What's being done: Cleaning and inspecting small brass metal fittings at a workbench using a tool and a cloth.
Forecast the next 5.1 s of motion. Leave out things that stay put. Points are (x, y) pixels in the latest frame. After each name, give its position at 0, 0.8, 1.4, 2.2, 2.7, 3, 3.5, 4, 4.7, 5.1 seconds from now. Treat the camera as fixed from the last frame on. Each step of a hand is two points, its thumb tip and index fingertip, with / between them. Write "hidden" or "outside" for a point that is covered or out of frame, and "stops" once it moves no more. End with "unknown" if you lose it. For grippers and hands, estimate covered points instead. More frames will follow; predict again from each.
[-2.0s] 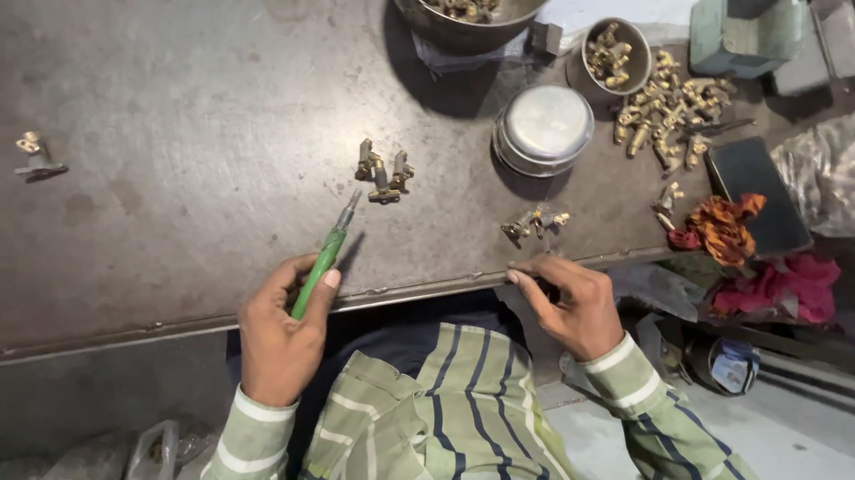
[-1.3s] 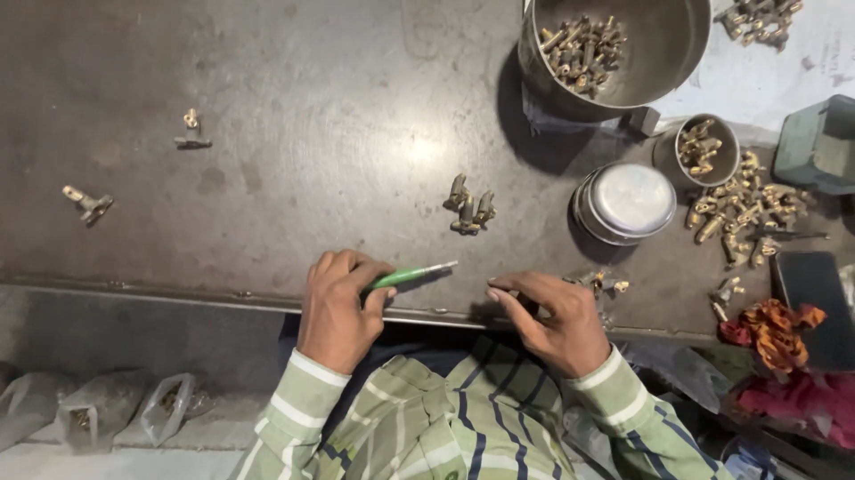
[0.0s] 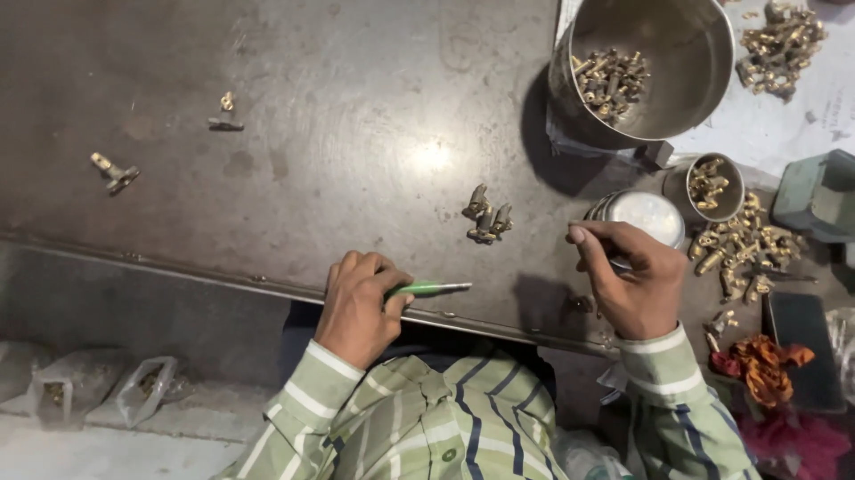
light green handled metal tool: (417, 289) (409, 302) (428, 312) (262, 314) (375, 265) (426, 266) (414, 298) (347, 342) (414, 294) (420, 286)
T-shaped brass fitting: (226, 115) (226, 115) (226, 115) (272, 126) (430, 197) (471, 212) (460, 253) (376, 300) (504, 228) (478, 237)
left hand: (405, 296)/(406, 283) (375, 282)/(370, 269) (425, 327)/(404, 309) (264, 331)/(255, 315) (374, 279)/(364, 257) (416, 290)/(408, 263) (395, 316)/(396, 295) (342, 358)/(343, 347) (418, 303)/(417, 277) (418, 310)/(408, 273)
right hand: (573, 237)/(574, 229) (464, 304)/(455, 287) (453, 320)/(450, 303) (264, 132)/(289, 124) (445, 186)/(428, 186) (493, 207)/(479, 218) (473, 247)/(459, 232) (443, 254)/(427, 246) (530, 200)/(510, 179) (501, 214)/(486, 194)

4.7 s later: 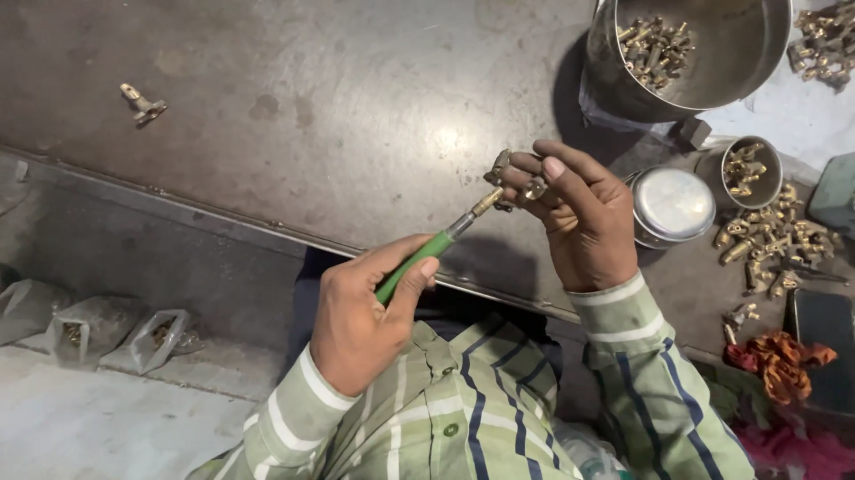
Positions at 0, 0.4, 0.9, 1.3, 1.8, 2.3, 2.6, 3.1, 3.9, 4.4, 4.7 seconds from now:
light green handled metal tool: (427, 252) (435, 242) (385, 252) (183, 211) (137, 115) (398, 220) (430, 225) (449, 268) (365, 314) (423, 292) (435, 280)
T-shaped brass fitting: (529, 188) (499, 194) (425, 206) (170, 137) stops
T-shaped brass fitting: (143, 105) (143, 105) (143, 105) (143, 105) (156, 117) (432, 233) (502, 212) (507, 220) (400, 278) (525, 202) (508, 221)
left hand: (431, 261)/(432, 235) (430, 267)/(424, 228) (373, 265)/(374, 244) (194, 240)/(171, 213) (161, 131)/(133, 126) (411, 240)/(408, 236) (432, 249)/(434, 219) (438, 274)/(447, 260) (360, 323)/(363, 310) (412, 293)/(429, 291) (429, 287)/(432, 273)
right hand: (556, 167)/(537, 146) (524, 179)/(510, 159) (462, 199)/(443, 180) (469, 226)/(448, 229) (489, 227)/(467, 234) (473, 226)/(438, 222) (518, 207)/(493, 202) (525, 215)/(515, 198) (497, 223)/(462, 206) (534, 194)/(513, 174) (542, 195)/(516, 180)

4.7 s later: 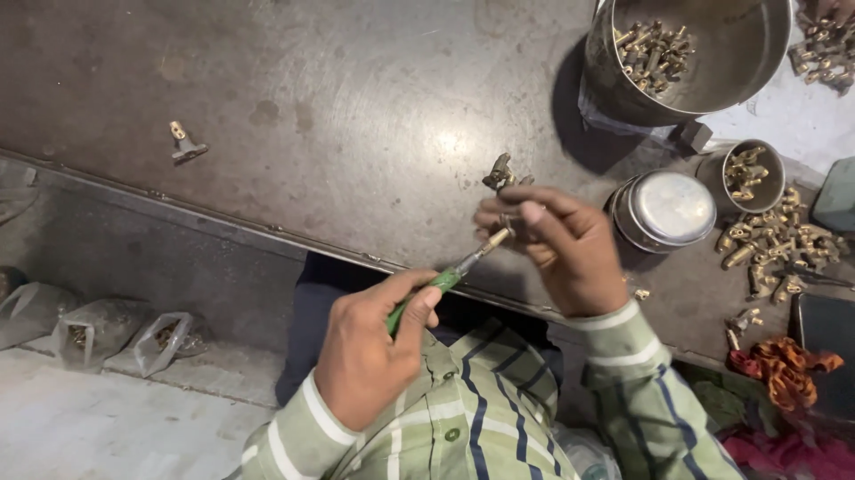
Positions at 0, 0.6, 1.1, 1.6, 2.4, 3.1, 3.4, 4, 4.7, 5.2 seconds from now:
light green handled metal tool: (438, 284) (278, 243) (154, 199) (182, 142) (411, 264) (419, 240) stops
T-shaped brass fitting: (512, 225) (292, 186) (115, 93) stops
small bunch of dark brass fittings: (504, 175) (504, 175) (504, 175) (504, 175) (504, 175) (504, 175) (506, 196) (453, 174) (452, 167) (456, 151)
left hand: (432, 291)/(435, 277) (275, 251)/(292, 253) (170, 215)/(159, 202) (178, 159)/(162, 142) (389, 268)/(399, 259) (436, 225)/(437, 208) (490, 229)/(510, 167) (430, 206)/(440, 151) (430, 203)/(433, 147) (436, 186)/(436, 142)
right hand: (545, 200)/(519, 185) (506, 212)/(483, 196) (523, 220)/(498, 224) (547, 230)/(525, 232) (503, 266)/(498, 262) (503, 250)/(508, 238) (508, 211)/(520, 183) (446, 192)/(450, 164) (447, 187)/(451, 164) (453, 176)/(456, 156)

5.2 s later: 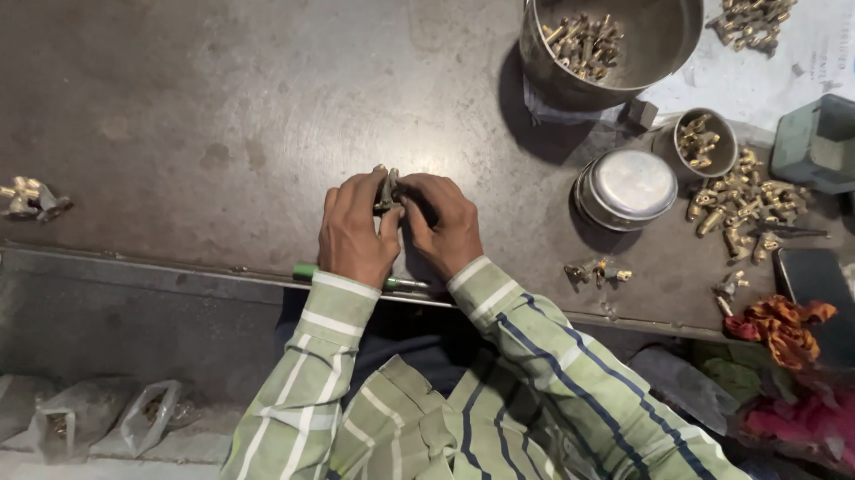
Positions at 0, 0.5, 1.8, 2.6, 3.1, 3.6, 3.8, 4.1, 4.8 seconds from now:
left hand: (393, 213)/(382, 169) (389, 209)/(377, 168) (382, 197)/(374, 171) stops

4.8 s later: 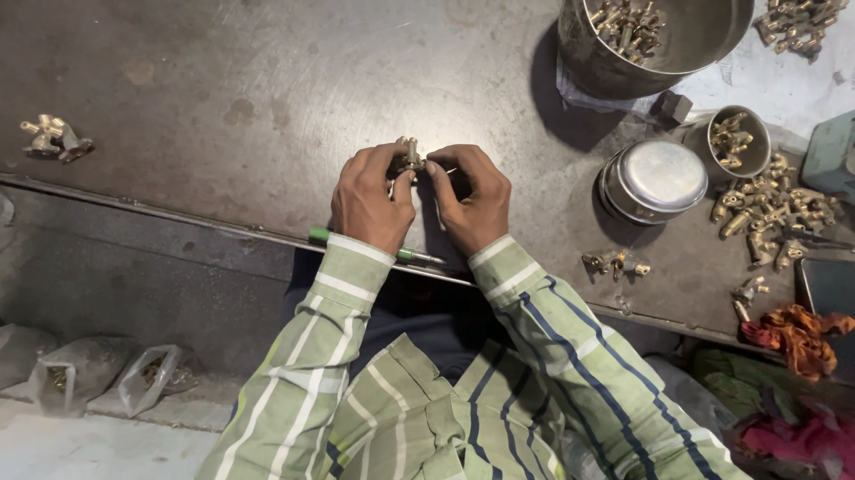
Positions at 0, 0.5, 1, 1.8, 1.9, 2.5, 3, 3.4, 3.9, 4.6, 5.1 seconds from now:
small dark green screwdriver: hidden hidden hidden hidden hidden (633, 78) (525, 147) (403, 214) (394, 223) (382, 234) (372, 240)
left hand: (408, 174)/(404, 149) (409, 177)/(404, 149) (408, 175)/(404, 149) (410, 178)/(407, 152) (409, 177)/(406, 151) (412, 178)/(408, 151) (413, 176)/(403, 143) (397, 183)/(407, 182) (392, 232)/(393, 211) (387, 228)/(388, 207) (368, 245)/(369, 237)
right hand: (434, 166)/(435, 158) (437, 161)/(439, 157) (433, 163)/(437, 159) (621, 137)/(545, 115) (652, 143)/(565, 111) (693, 135)/(591, 101) (540, 125)/(519, 116) (424, 224)/(410, 200) (463, 252)/(458, 246) (497, 256)/(493, 247) (503, 258)/(499, 250)

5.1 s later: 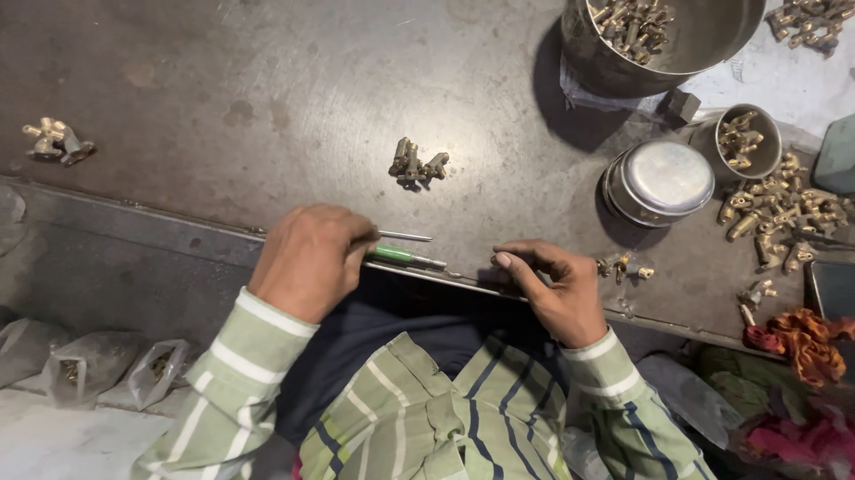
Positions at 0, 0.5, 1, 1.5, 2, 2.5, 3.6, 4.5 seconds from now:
orange and red cloth: (802, 343) (802, 343) (803, 337) (775, 417) (645, 388) (609, 347) (535, 338) (321, 287)
left hand: (369, 245)/(370, 237) (411, 264)/(410, 253) (435, 269)/(436, 252) (521, 320)/(521, 305) (595, 397)/(593, 343) (542, 304)/(533, 305) (502, 403)/(511, 349) (349, 271)/(353, 248)
right hand: (506, 259)/(501, 250) (547, 271)/(542, 253) (766, 351)/(797, 362) outside/(850, 356) (698, 311)/(674, 312) (710, 298)/(700, 305) (554, 307)/(548, 286) (447, 273)/(445, 258)

